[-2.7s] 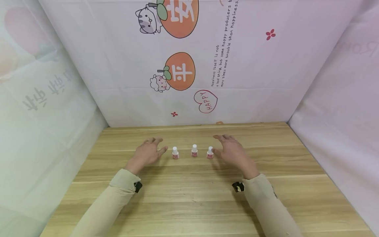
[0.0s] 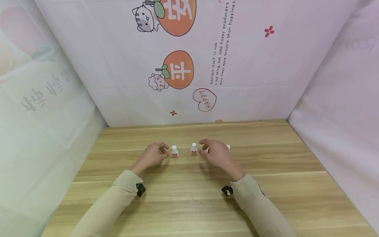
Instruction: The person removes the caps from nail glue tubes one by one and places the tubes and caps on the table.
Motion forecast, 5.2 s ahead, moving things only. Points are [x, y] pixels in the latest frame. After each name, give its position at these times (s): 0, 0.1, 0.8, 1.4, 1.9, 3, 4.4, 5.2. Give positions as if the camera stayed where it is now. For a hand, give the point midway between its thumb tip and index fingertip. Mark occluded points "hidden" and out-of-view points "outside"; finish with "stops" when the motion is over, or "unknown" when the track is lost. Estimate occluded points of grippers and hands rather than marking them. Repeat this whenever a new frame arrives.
right hand: [203, 147] [202, 148] [199, 150] [196, 151] [194, 151] [190, 152] [185, 151] [182, 150]

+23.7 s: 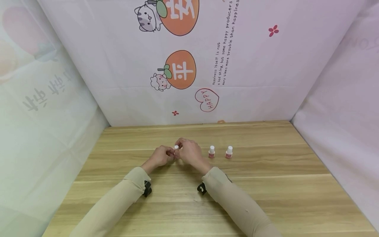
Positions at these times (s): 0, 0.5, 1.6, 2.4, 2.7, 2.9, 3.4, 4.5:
small nail glue bottle with pink label: [176, 155] [176, 155] [177, 155] [177, 155] [177, 155] [177, 155] [175, 154] [168, 153]
white nail glue cap with brush: [176, 147] [176, 147] [177, 147] [177, 145] [177, 143] [178, 142] [180, 141] [181, 143]

